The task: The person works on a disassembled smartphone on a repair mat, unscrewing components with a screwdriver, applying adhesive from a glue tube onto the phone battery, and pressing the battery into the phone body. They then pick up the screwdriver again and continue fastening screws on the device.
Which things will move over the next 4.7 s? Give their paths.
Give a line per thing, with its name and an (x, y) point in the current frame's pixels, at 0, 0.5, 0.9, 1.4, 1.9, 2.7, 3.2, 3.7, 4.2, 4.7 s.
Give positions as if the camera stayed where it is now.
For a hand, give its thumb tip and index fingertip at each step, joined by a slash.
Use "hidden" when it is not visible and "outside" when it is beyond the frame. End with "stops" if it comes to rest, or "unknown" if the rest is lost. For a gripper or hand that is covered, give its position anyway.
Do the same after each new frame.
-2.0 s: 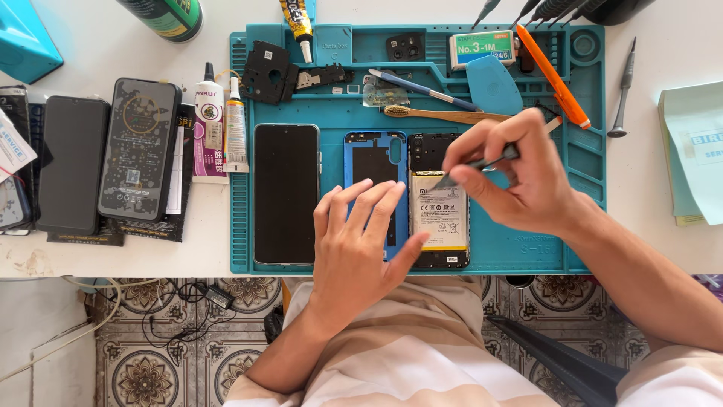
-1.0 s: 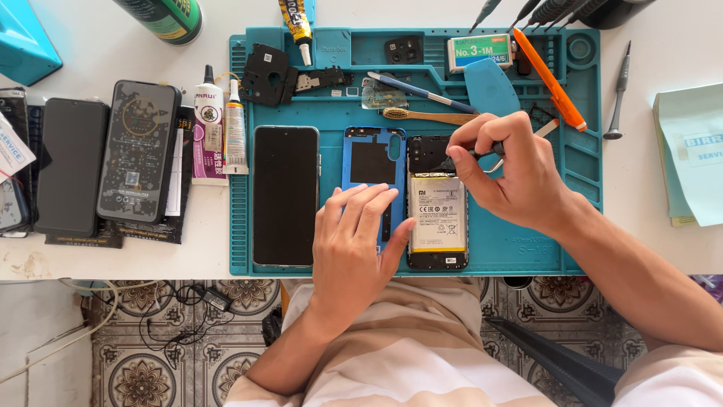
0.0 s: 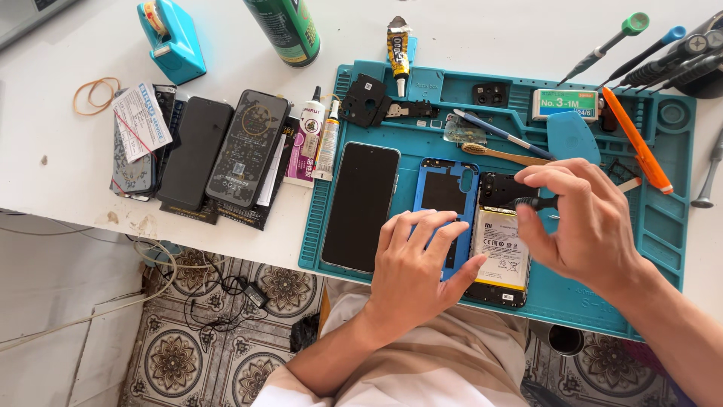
dark gray precision screwdriver: (531, 203) (537, 208) (541, 205) (553, 198) (532, 208) hidden hidden (516, 202) (506, 187) (529, 192)
left hand: (479, 258)/(460, 225) (482, 260)/(463, 224) (482, 259)/(471, 244) (483, 258)/(470, 245) (487, 259)/(472, 230) (485, 262)/(471, 239) (482, 266)/(470, 241) (484, 267)/(470, 241) (483, 266)/(468, 242) (485, 261)/(470, 228)
right hand: (526, 200)/(536, 176) (543, 215)/(541, 184) (547, 203)/(547, 178) (558, 179)/(573, 173) (544, 198)/(532, 193) (536, 195)/(532, 189) (517, 186)/(509, 164) (506, 202)/(509, 173) (502, 193)/(510, 178) (544, 164)/(555, 175)

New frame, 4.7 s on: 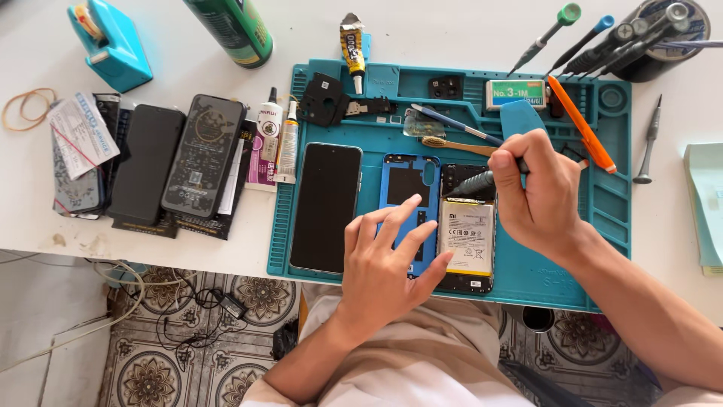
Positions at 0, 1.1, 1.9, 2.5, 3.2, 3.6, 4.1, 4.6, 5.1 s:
dark gray precision screwdriver: (483, 181) hidden (478, 187) (390, 182) (459, 157) (508, 167) (491, 155) (516, 125) (505, 132)
left hand: (448, 255)/(429, 223) (449, 255)/(431, 224) (449, 256)/(430, 225) (448, 253)/(429, 228) (443, 255)/(425, 238) stops
right hand: (495, 151)/(507, 161) (462, 174)/(478, 172) (480, 191)/(469, 163) (420, 204)/(409, 179) (449, 169)/(448, 162) (465, 174)/(459, 167) (461, 165)/(460, 155) (484, 135)/(519, 93) (481, 146)/(519, 105)

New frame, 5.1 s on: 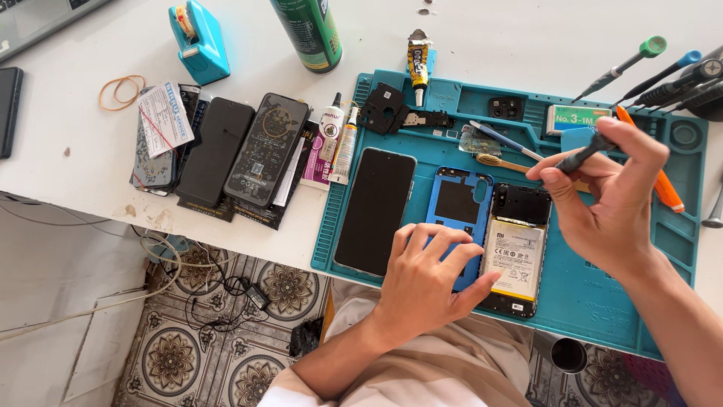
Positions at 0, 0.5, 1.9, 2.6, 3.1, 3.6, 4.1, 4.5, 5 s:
dark gray precision screwdriver: (576, 159) (551, 168) (548, 180) (559, 166) (540, 171) (536, 172) (543, 177) (529, 184) (547, 169)
right hand: (546, 171)/(596, 134) (541, 181)/(571, 139) (540, 193)/(573, 153) (544, 177)/(573, 145) (530, 182)/(558, 152) (513, 176)/(547, 157) (528, 161)/(553, 162) (527, 169)/(550, 170) (527, 157)/(535, 153)

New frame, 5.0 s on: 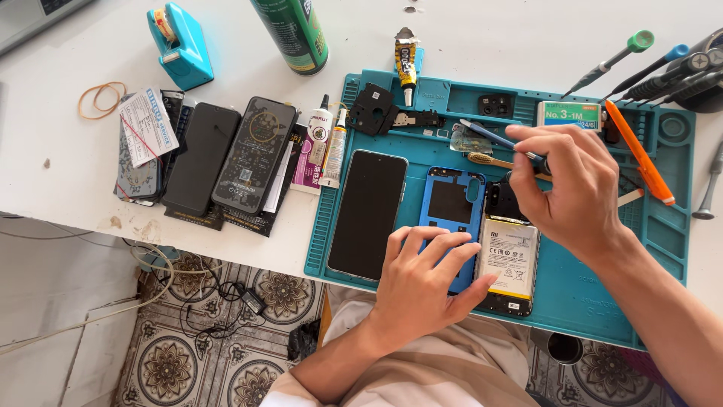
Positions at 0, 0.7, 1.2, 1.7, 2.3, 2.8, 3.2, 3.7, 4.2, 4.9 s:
dark gray precision screwdriver: (540, 165) (536, 163) (545, 161) (548, 161) (510, 203) (581, 166) (568, 167) (553, 174) (571, 166) (568, 170)
right hand: (519, 153)/(528, 150) (521, 162)/(550, 144) (540, 153)/(572, 146) (532, 158)/(561, 147) (509, 201)/(531, 183) (579, 150)/(610, 148) (550, 163)/(577, 155) (544, 181)/(569, 160) (549, 167)/(576, 154) (554, 172)/(583, 158)

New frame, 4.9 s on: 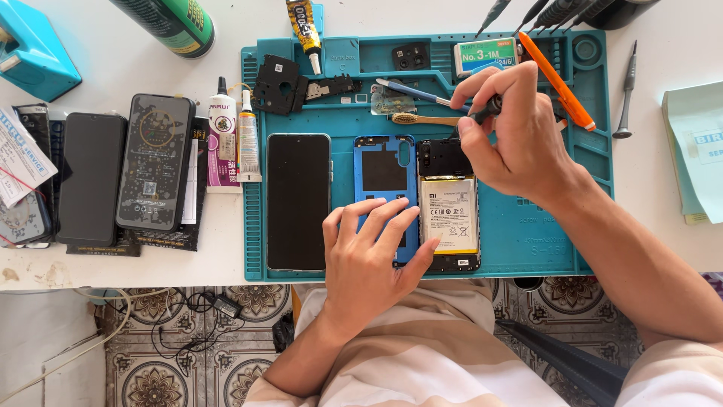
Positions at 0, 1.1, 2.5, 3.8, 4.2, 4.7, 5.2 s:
dark gray precision screwdriver: (482, 113) (479, 117) (475, 120) (480, 142) (476, 153) (475, 149) (476, 156)
black motherboard cover plate: (443, 157) (443, 157) (443, 157) (443, 157) (443, 157) (440, 153) (462, 87)
right hand: (471, 117)/(493, 97) (460, 116)/(489, 100) (480, 121)/(494, 97) (464, 187)/(457, 132) (469, 184)/(458, 142) (471, 163)/(462, 140) (480, 98)/(481, 87)

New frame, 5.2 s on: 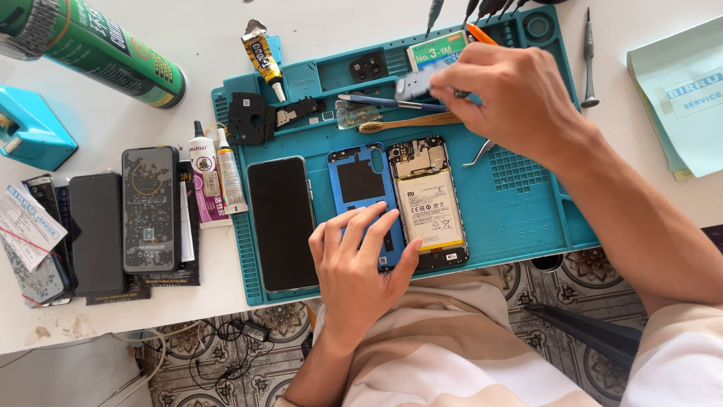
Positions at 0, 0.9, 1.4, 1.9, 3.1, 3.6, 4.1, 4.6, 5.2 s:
dark gray precision screwdriver: (444, 150) (446, 164) (447, 176) (437, 163) (441, 158) hidden hidden hidden hidden
white phone battery with yellow edges: (430, 210) (430, 210) (422, 222) (408, 220) (402, 217) (402, 213) (411, 211) (405, 228) (405, 206)
left hand: (416, 241)/(392, 215) (417, 241)/(391, 214) (412, 242)/(396, 237) (394, 233)/(382, 233) (384, 229)/(378, 226) (385, 228)/(376, 222) (391, 227)/(383, 219) (376, 238)/(375, 236) (373, 216)/(363, 195)
right hand: (438, 93)/(437, 82) (432, 184)/(430, 175) (427, 206)/(415, 198) (409, 186)/(396, 180) (409, 179)/(404, 165) (496, 358)/(496, 356) (466, 267)/(459, 254) (474, 273)/(470, 253) (425, 167)/(406, 154)

